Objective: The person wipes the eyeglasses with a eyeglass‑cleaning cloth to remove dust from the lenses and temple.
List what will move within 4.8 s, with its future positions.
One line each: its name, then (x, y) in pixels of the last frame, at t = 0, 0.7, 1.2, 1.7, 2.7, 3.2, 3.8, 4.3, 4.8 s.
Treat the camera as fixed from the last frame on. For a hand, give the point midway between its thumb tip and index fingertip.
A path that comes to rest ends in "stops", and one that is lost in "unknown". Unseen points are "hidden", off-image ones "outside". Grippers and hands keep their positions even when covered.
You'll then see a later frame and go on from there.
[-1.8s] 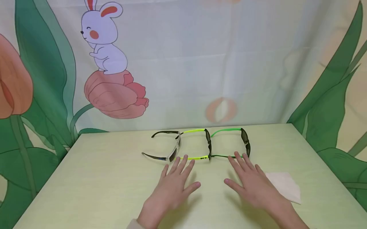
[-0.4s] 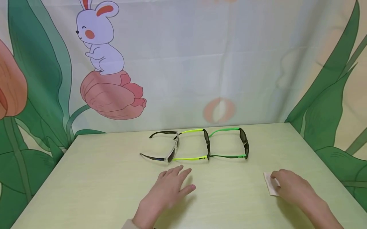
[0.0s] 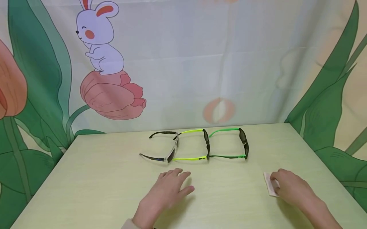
white-framed sunglasses with black temples: (172, 148) (172, 148) (172, 148) (172, 148) (173, 147) (173, 148) (175, 145) (184, 144) (195, 144)
pale pink cleaning cloth: (274, 184) (274, 185) (272, 183) (267, 178) (260, 176) (259, 176) (255, 172) (247, 168) (236, 165)
left hand: (186, 173) (183, 168) (171, 154) (162, 155) (164, 158) (166, 157) (171, 155) (179, 156) (187, 157)
right hand: (259, 177) (259, 177) (258, 175) (253, 170) (248, 169) (246, 168) (245, 165) (237, 162) (227, 159)

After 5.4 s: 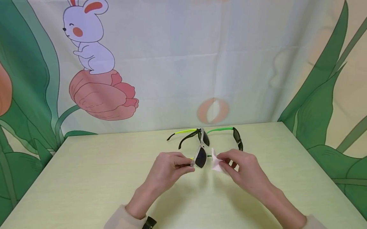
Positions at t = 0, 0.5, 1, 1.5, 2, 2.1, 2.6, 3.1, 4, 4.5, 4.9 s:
white-framed sunglasses with black temples: (200, 148) (209, 152) (209, 152) (208, 153) (208, 153) (208, 153) (208, 151) (208, 151) (210, 152) (208, 148) (207, 148)
pale pink cleaning cloth: (217, 162) (213, 159) (210, 162) (210, 163) (213, 157) (213, 157) (213, 159) (211, 163) (217, 157) (212, 162) (212, 159)
left hand: (189, 162) (196, 166) (198, 166) (199, 165) (200, 167) (200, 167) (201, 166) (201, 164) (201, 168) (200, 164) (200, 164)
right hand: (211, 157) (206, 155) (203, 159) (203, 159) (205, 154) (206, 154) (206, 156) (205, 160) (209, 153) (204, 159) (205, 156)

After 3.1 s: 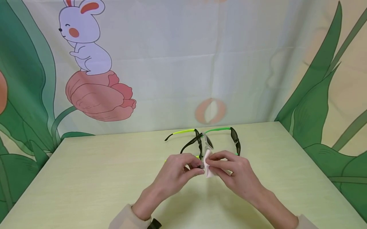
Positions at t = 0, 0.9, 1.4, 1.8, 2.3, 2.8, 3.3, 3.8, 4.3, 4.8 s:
white-framed sunglasses with black temples: (205, 151) (208, 152) (205, 149) (204, 148) (207, 150) (210, 153) (213, 156) (216, 161) stops
pale pink cleaning cloth: (208, 163) (214, 157) (209, 162) (210, 159) (213, 154) (220, 152) (221, 152) stops
left hand: (199, 164) (199, 168) (198, 165) (198, 164) (197, 165) (197, 168) (199, 173) (200, 178) stops
right hand: (202, 160) (207, 153) (202, 160) (203, 156) (205, 151) (213, 141) (211, 144) (215, 141) (212, 144) (213, 143)

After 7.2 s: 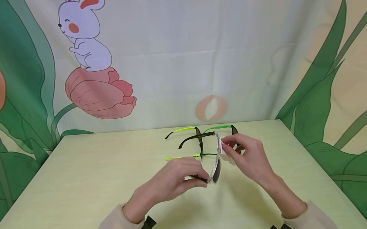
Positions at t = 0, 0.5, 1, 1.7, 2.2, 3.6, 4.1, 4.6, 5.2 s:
white-framed sunglasses with black temples: (216, 158) (216, 158) (219, 161) (221, 169) (220, 171) (216, 158) (213, 153) (210, 151) (209, 149)
pale pink cleaning cloth: (225, 150) (225, 151) (228, 148) (228, 142) (220, 146) (234, 146) (232, 146) (231, 146) (229, 146)
left hand: (201, 177) (201, 177) (202, 180) (200, 187) (196, 186) (182, 151) stops
right hand: (214, 142) (214, 142) (216, 138) (216, 132) (211, 141) (222, 133) stops

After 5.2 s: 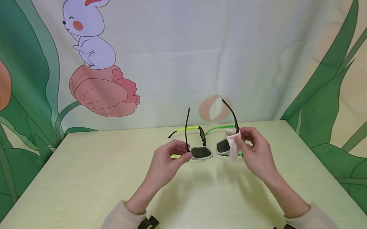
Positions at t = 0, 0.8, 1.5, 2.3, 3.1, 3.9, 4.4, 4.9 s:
white-framed sunglasses with black temples: (213, 149) (210, 149) (209, 148) (219, 151) (223, 153) stops
pale pink cleaning cloth: (233, 146) (235, 147) (237, 150) (209, 157) (208, 156) (207, 160) (206, 157) (205, 161)
left hand: (187, 148) (185, 147) (184, 146) (192, 150) (196, 153) stops
right hand: (226, 133) (225, 134) (227, 135) (200, 150) (200, 149) (199, 155) (198, 150) (197, 155)

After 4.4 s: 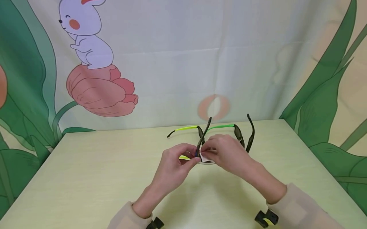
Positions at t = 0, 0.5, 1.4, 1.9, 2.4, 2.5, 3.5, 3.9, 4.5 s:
white-framed sunglasses with black temples: (222, 153) (222, 153) (222, 153) (222, 152) (220, 153) (220, 153) (220, 153) (215, 153) (216, 155)
pale pink cleaning cloth: (205, 157) (204, 160) (204, 157) (203, 160) (207, 157) (207, 157) (208, 159) (220, 155) (218, 157)
right hand: (196, 150) (196, 155) (196, 150) (195, 154) (201, 152) (200, 151) (200, 152) (211, 147) (210, 151)

